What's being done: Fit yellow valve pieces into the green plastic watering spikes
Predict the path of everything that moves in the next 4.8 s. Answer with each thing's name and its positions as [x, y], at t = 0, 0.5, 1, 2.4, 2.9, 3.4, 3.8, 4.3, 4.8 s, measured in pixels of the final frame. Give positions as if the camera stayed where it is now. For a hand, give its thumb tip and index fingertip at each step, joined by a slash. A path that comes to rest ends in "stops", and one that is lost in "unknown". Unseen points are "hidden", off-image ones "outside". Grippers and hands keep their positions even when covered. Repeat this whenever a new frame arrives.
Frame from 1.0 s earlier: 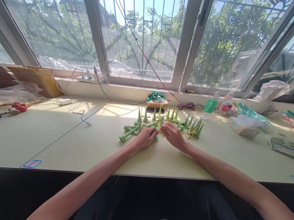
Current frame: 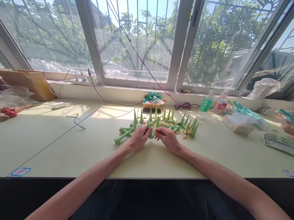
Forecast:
left hand: [152, 128]/[146, 135] [152, 128]/[145, 135] [154, 130]/[147, 136] [156, 137]/[149, 139] [156, 135]/[147, 139] [154, 135]/[149, 139] [153, 139]/[150, 141] [154, 137]/[152, 139] [156, 137]/[153, 139]
right hand: [155, 133]/[154, 133] [154, 137]/[153, 136] [155, 134]/[153, 136] [156, 134]/[155, 139] [157, 134]/[155, 136] [156, 135]/[156, 138] [157, 134]/[159, 140] [156, 134]/[155, 134] [156, 134]/[153, 133]

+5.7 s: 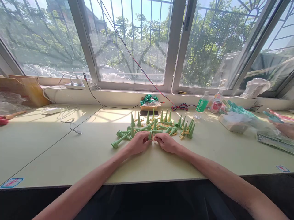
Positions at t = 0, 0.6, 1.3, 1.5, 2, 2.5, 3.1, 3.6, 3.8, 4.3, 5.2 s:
right hand: [155, 138]/[156, 144] [153, 139]/[153, 137] [154, 139]/[153, 138] [154, 138]/[155, 142] [155, 135]/[159, 142] [155, 135]/[156, 140] [154, 138]/[153, 137] [155, 137]/[158, 143] [155, 137]/[159, 144] [155, 135]/[155, 139] [153, 137]/[153, 135]

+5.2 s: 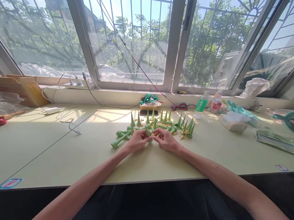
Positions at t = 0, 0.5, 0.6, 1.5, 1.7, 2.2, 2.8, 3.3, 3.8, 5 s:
right hand: [153, 137]/[153, 135] [155, 135]/[160, 142] [154, 135]/[161, 141] [153, 137]/[153, 137] [154, 138]/[154, 138] [155, 135]/[158, 142] [154, 135]/[154, 138] [153, 136]/[153, 135] [154, 135]/[156, 140] [155, 134]/[157, 138]

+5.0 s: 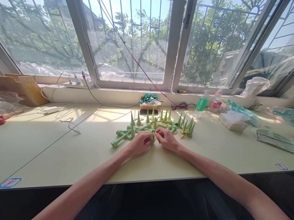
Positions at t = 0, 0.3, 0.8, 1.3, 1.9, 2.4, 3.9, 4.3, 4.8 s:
left hand: [153, 141]/[153, 143] [153, 138]/[152, 140] [153, 139]/[152, 141] [154, 136]/[153, 136] [154, 136]/[153, 138] stops

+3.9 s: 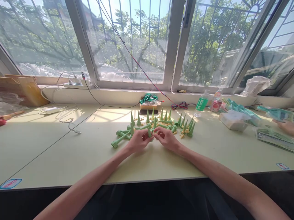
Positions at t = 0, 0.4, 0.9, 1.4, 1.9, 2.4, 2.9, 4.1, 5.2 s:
right hand: [154, 135]/[154, 134] [155, 136]/[155, 138] [155, 136]/[152, 135] [155, 135]/[154, 138] [155, 133]/[158, 141] [154, 134]/[152, 133] [155, 132]/[161, 140] [154, 135]/[153, 135] [155, 133]/[158, 141]

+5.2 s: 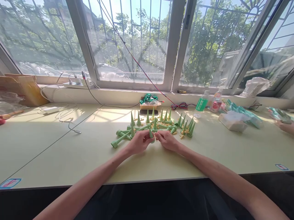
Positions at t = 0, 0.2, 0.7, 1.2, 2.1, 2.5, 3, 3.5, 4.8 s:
green plastic watering spike: [151, 135] [150, 133] [151, 133] [150, 134] [152, 136] [155, 132] [154, 138] [154, 130] [153, 131]
small yellow valve piece: [155, 136] [155, 134] [155, 135] [155, 135] [156, 135] [159, 131] [157, 135] stops
left hand: [154, 138]/[153, 140] [154, 136]/[153, 138] [153, 138]/[152, 140] [154, 137]/[153, 139] [153, 138]/[155, 139] [154, 132]/[152, 139] [154, 135]/[149, 141] [154, 132]/[151, 134] [155, 135]/[153, 133]
right hand: [155, 133]/[158, 141] [155, 132]/[159, 139] [155, 131]/[159, 139] [154, 134]/[159, 139] [156, 131]/[160, 142] [160, 127]/[162, 135] [158, 129]/[161, 138] [160, 126]/[161, 135] [158, 128]/[161, 137]

